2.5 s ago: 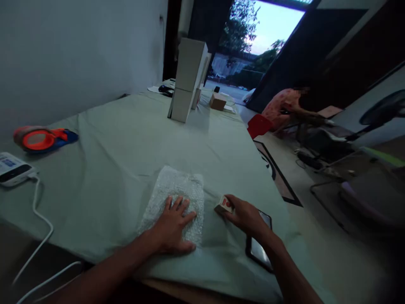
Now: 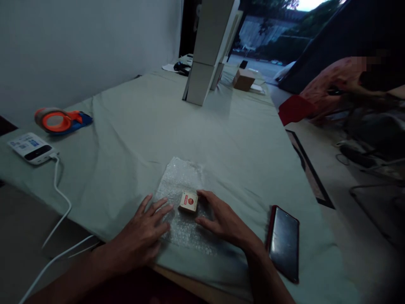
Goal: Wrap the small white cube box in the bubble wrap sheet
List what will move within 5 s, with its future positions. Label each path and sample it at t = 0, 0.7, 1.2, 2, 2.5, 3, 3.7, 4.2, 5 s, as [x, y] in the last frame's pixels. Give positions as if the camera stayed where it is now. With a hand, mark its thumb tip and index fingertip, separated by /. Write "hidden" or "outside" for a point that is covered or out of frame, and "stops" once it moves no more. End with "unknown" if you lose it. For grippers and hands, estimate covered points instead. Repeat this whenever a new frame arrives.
bubble wrap sheet: [185, 205] [190, 189] [187, 188] [189, 191] [190, 189] [185, 189] [191, 189] [201, 196] [199, 195]
left hand: [153, 236]/[167, 232] [175, 202]/[176, 199] [188, 195]/[183, 200] [187, 196]/[187, 193] [172, 192]/[176, 180] [165, 193]/[159, 185] [182, 196]/[186, 195] [189, 207]/[196, 205] [189, 207]/[199, 205]
right hand: [198, 220]/[196, 193] [202, 206]/[201, 207] [201, 200]/[203, 206] [209, 197]/[209, 197] [191, 214]/[185, 203] [189, 207]/[183, 200] [192, 217]/[187, 207] [215, 209]/[222, 192] [211, 202]/[221, 187]

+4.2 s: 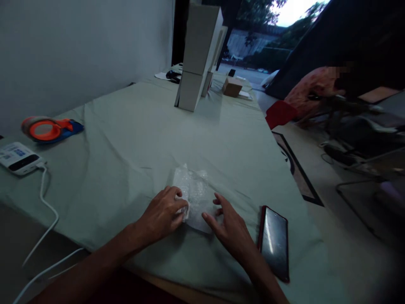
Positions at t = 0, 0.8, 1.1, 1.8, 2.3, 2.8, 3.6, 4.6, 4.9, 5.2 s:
left hand: [181, 211]/[188, 208] [181, 211]/[191, 208] [181, 212]/[192, 208] [183, 211]/[193, 209] [184, 214]/[190, 213] [180, 213]/[195, 192] [182, 211]/[188, 206] [183, 208]/[187, 192] stops
right hand: [206, 212]/[213, 194] [203, 204]/[212, 190] [199, 206]/[207, 191] [197, 207]/[203, 189] [197, 199]/[207, 183] [192, 195]/[201, 183] [196, 195]/[203, 184] [191, 215]/[193, 185] [192, 208]/[192, 181] [199, 205]/[202, 185]

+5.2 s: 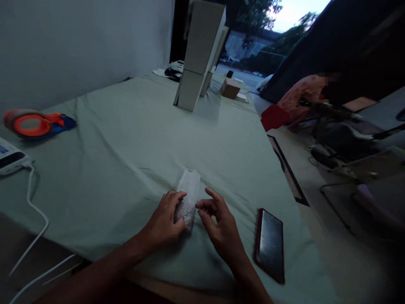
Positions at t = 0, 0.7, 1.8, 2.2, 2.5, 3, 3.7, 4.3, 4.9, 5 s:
small white box with red logo: [185, 220] [187, 218] [186, 218] [184, 219] [183, 223] [184, 211] [184, 213] [185, 213] [182, 211] [182, 210]
bubble wrap sheet: [187, 202] [187, 194] [191, 203] [184, 214] [182, 220] [184, 209] [184, 209] [185, 209] [181, 208] [182, 207]
left hand: [179, 217]/[187, 196] [179, 218]/[197, 203] [180, 217]/[191, 208] [176, 215]/[181, 190] [171, 216]/[184, 207] [183, 212]/[182, 183] [185, 211]/[182, 180] [185, 209]/[182, 180] [182, 205]/[182, 183] [180, 203]/[181, 180]
right hand: [200, 210]/[203, 189] [197, 216]/[198, 194] [196, 192]/[197, 193] [198, 221]/[189, 219] [192, 227]/[182, 220] [192, 201]/[189, 200] [190, 204]/[191, 190] [190, 194]/[188, 198] [188, 205]/[183, 201] [188, 204]/[182, 200]

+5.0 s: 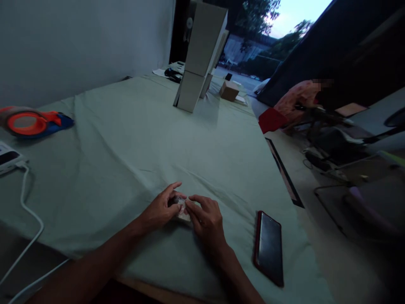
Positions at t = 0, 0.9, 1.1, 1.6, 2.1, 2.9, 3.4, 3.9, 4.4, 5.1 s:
small white box with red logo: [184, 213] [185, 211] [184, 211] [185, 212] [184, 212] [184, 213] [181, 236] [180, 224] [180, 222] [183, 222]
left hand: [182, 206]/[182, 183] [181, 204]/[183, 186] [182, 204]/[184, 187] [181, 205]/[182, 186] [176, 202]/[177, 181] [185, 209]/[180, 182] [186, 208]/[182, 182] [183, 193]/[185, 185] [175, 182]/[174, 186] [188, 201]/[177, 193]
right hand: [190, 207]/[184, 203] [190, 220]/[193, 201] [188, 218]/[186, 206] [194, 220]/[196, 204] [203, 213]/[207, 199] [195, 196]/[193, 194] [204, 183]/[203, 190] [192, 191]/[195, 185] [206, 185]/[202, 194] [202, 193]/[190, 192]

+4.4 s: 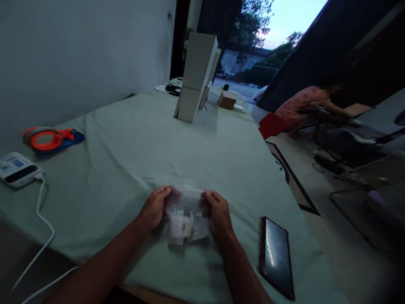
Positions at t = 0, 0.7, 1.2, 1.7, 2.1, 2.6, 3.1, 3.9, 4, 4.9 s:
small white box with red logo: [180, 229] [182, 228] [184, 220] [184, 220] [184, 220] [183, 221] [187, 216] [182, 216] stops
bubble wrap sheet: [187, 217] [188, 217] [185, 205] [188, 210] [181, 226] [181, 216] [185, 216] [182, 216] stops
left hand: [174, 189]/[173, 193] [187, 207]/[177, 200] [164, 186]/[162, 183] [182, 204]/[182, 190] [169, 235]/[177, 218] [173, 248]/[180, 205] [179, 249]/[184, 201] [176, 252]/[180, 202] [176, 252]/[179, 203] [157, 243]/[165, 246]
right hand: [204, 191]/[201, 200] [199, 198]/[188, 198] [208, 192]/[209, 197] [204, 200]/[194, 204] [198, 246]/[197, 256] [188, 236]/[186, 207] [191, 227]/[189, 211] [186, 228]/[186, 210] stops

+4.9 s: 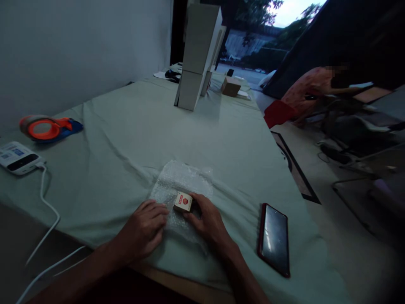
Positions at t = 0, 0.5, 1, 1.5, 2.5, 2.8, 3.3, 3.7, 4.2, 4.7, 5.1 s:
bubble wrap sheet: [182, 203] [186, 192] [185, 190] [184, 191] [181, 190] [180, 189] [186, 189] [189, 189] [178, 191] [181, 189] [186, 188]
left hand: [160, 227]/[167, 229] [176, 199]/[173, 202] [182, 197]/[180, 198] [181, 200]/[180, 202] [162, 193]/[163, 181] [162, 194]/[159, 184] [169, 195]/[165, 195] [174, 194]/[180, 180] [171, 185]/[177, 170] [175, 171]/[166, 161] [171, 191]/[171, 191]
right hand: [187, 214]/[187, 195] [192, 213]/[194, 197] [193, 200]/[194, 203] [193, 201]/[194, 205] [182, 210]/[178, 202] stops

